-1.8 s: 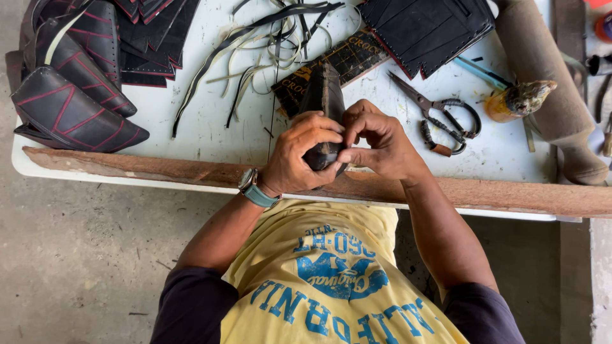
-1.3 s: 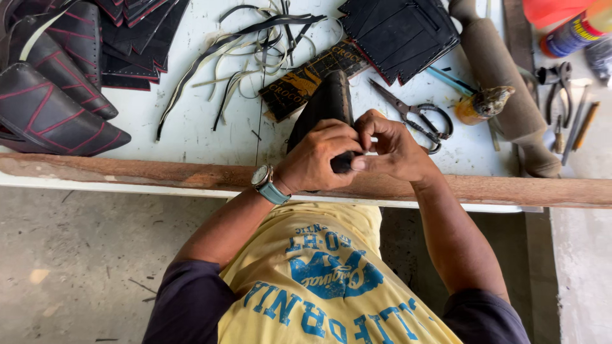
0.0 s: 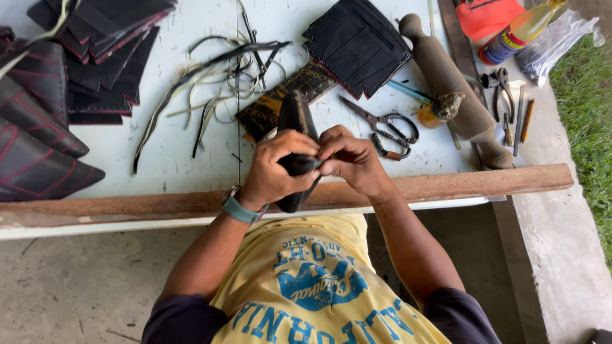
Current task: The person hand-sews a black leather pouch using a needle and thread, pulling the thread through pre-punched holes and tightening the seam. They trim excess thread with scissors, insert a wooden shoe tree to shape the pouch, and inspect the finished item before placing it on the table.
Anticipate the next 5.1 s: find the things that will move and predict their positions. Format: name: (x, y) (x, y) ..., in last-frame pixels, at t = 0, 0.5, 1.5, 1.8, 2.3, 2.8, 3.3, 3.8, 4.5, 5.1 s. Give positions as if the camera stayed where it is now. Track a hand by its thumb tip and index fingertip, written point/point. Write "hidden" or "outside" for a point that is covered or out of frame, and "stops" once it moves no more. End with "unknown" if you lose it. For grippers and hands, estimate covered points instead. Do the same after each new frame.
black leather pouch: (297, 148) (294, 161) (302, 149) (289, 150) (265, 176) (262, 178) (264, 185) (264, 175) (271, 174) (272, 173)
metal scissors with wrapped handles: (377, 122) (377, 122) (377, 122) (377, 122) (373, 118) (372, 119) (391, 130) (363, 138) (350, 135) (348, 133)
thin leather strip offcut: hidden (328, 179) (327, 163) (321, 156) (282, 171) (285, 175) (283, 187) (283, 175) (293, 178) (297, 176)
left hand: (317, 173)/(313, 156) (317, 171)/(310, 144) (322, 159)/(315, 124) (299, 154)/(295, 129) (259, 168)/(272, 142) (262, 168)/(281, 137) (259, 192)/(287, 158) (259, 162)/(286, 135) (276, 158)/(301, 134) (277, 154)/(302, 130)
right hand: (325, 172)/(323, 161) (318, 159)/(317, 150) (321, 147)/(321, 133) (318, 165)/(315, 153) (393, 135)/(390, 122) (392, 138)/(394, 125) (384, 138)/(399, 125) (362, 147)/(382, 130) (351, 144)/(368, 126) (351, 147)/(364, 128)

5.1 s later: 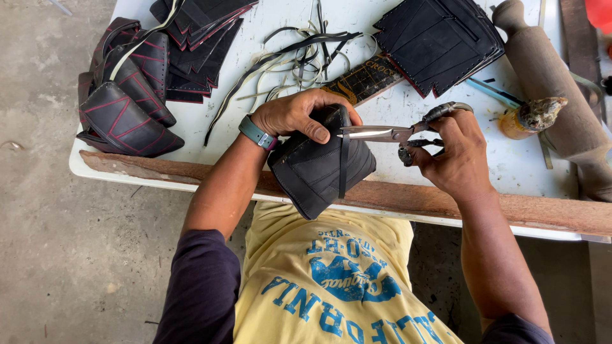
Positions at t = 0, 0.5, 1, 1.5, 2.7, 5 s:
black leather pouch: (320, 164) (317, 164) (319, 163) (318, 154) (310, 146) (354, 149)
metal scissors with wrapped handles: (407, 134) (407, 131) (411, 127) (446, 129) (441, 138) (441, 138)
thin leather strip offcut: (343, 170) (341, 171) (341, 173) (358, 220) (370, 179) (408, 105)
left hand: (326, 145)/(358, 126) (326, 142)/(358, 127) (326, 140)/(359, 125) (325, 129)/(354, 114) (289, 95)/(300, 97) (530, 31)/(509, 29)
right hand: (412, 150)/(428, 130) (415, 145)/(430, 127) (417, 139)/(430, 120) (452, 152)/(471, 136) (380, 201)/(383, 201) unknown

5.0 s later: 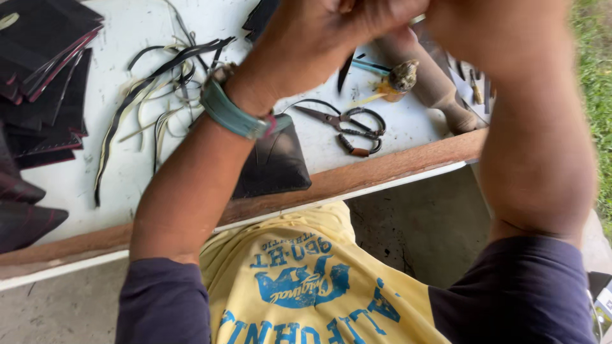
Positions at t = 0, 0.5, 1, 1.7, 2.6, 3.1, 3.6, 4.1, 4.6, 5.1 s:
black leather pouch: (273, 162) (273, 162) (270, 151) (279, 142) (286, 161) (259, 142) (245, 139) (246, 143) (268, 145) (272, 148)
long black leather edging strip: (346, 67) (380, 159) (484, 214) (353, 153) (301, 195) (439, 143) (382, 138) (358, 137) (318, 159) (316, 160)
left hand: (397, 14)/(376, 10) (272, 106)/(298, 99) (226, 113)/(231, 115) (272, 171)/(276, 155) (300, 194)/(283, 163) (228, 157)/(223, 141) (213, 158)/(207, 141) (216, 158)/(210, 145) (248, 155)/(277, 147) (256, 157)/(288, 147)

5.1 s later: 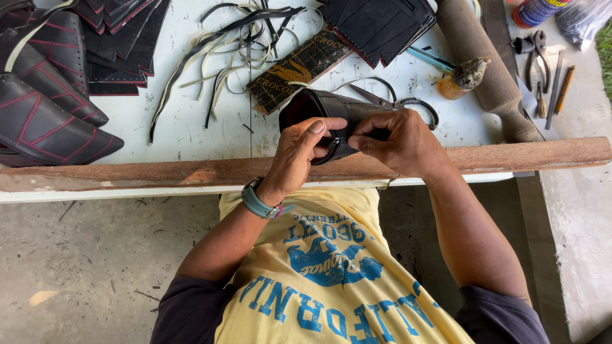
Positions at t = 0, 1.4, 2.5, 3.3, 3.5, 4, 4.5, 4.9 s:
black leather pouch: (327, 122) (334, 121) (326, 126) (355, 141) (359, 151) (357, 159) (348, 164) (347, 165)
long black leather edging strip: (368, 140) (393, 120) (387, 130) (405, 146) (380, 163) (361, 197) (349, 191) (349, 191)
left hand: (316, 122)/(343, 123) (322, 139)/(317, 128) (321, 136)/(304, 117) (316, 159)/(306, 137) (327, 159)/(331, 130) (341, 206)/(331, 173) (334, 218)/(325, 186) (331, 203)/(320, 185)
right hand: (354, 142)/(355, 140) (386, 127)/(394, 124) (384, 130)/(386, 124) (410, 151)/(404, 144) (389, 168)/(386, 165) (382, 204)/(384, 200) (369, 175)/(373, 175) (365, 181)/(372, 179)

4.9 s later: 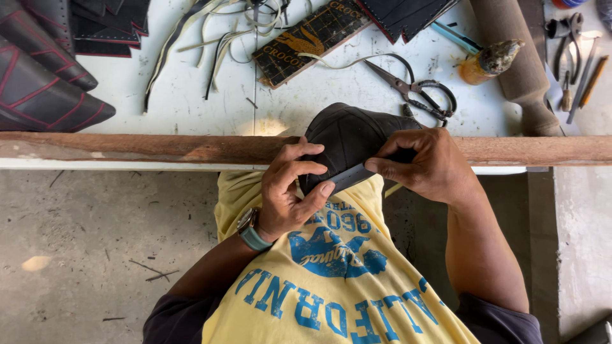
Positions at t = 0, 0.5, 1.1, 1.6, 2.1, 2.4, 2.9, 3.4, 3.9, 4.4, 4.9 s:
black leather pouch: (352, 145) (355, 149) (353, 144) (354, 137) (346, 145) (345, 145) (344, 148) (344, 145) (345, 151) (346, 156) (366, 157)
long black leather edging strip: (352, 175) (353, 181) (342, 177) (347, 169) (359, 166) (358, 167) (360, 167) (356, 163) (370, 156) (378, 152) (394, 158)
left hand: (330, 187)/(320, 166) (324, 191)/(307, 158) (312, 191)/(310, 182) (336, 165)/(326, 120) (333, 180)/(334, 142) (333, 181)/(332, 137) (334, 180)/(331, 139) (333, 172)/(321, 123) (349, 154)/(337, 111) (354, 157)/(343, 115) (366, 156)/(371, 119)
right hand: (370, 165)/(378, 163) (372, 168)/(382, 166) (357, 167)/(380, 161) (355, 158)/(373, 154) (389, 152)/(401, 147) (391, 153)/(402, 146) (388, 148)/(400, 143) (375, 138)/(406, 132) (405, 153)/(416, 142) (411, 134)/(419, 131) (415, 130)/(435, 129)

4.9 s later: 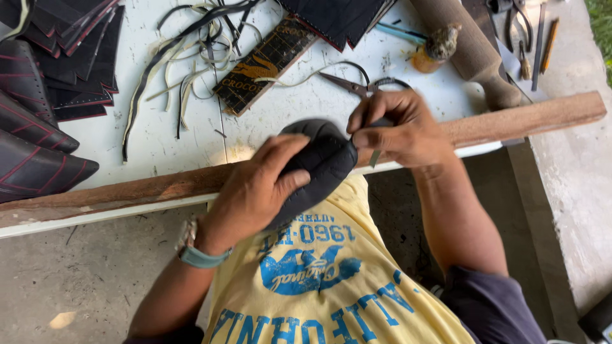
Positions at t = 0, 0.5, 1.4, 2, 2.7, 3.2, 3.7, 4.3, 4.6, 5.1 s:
black leather pouch: (311, 172) (322, 161) (334, 140) (335, 131) (342, 138) (345, 140) (342, 144) (338, 123) stops
long black leather edging strip: (337, 167) (353, 156) (373, 178) (357, 157) (356, 160) (352, 163) (347, 167) (352, 133) (349, 126) (350, 127)
left hand: (309, 171)/(308, 136) (356, 174)/(343, 132) (345, 201)/(320, 165) (345, 196)/(314, 167) (345, 202)/(313, 167) (341, 202)/(309, 172) (334, 205)/(304, 172) (341, 176)/(308, 136) (337, 167)/(308, 131) (343, 176)/(307, 135)
right hand: (351, 138)/(368, 134) (335, 162)/(351, 165) (418, 175)/(429, 176) (392, 139)/(401, 134) (391, 125)/(404, 124) (387, 127)/(399, 116) (385, 130)/(388, 65) (353, 145)/(388, 104) (335, 169)/(340, 158) (570, 59)/(545, 70)

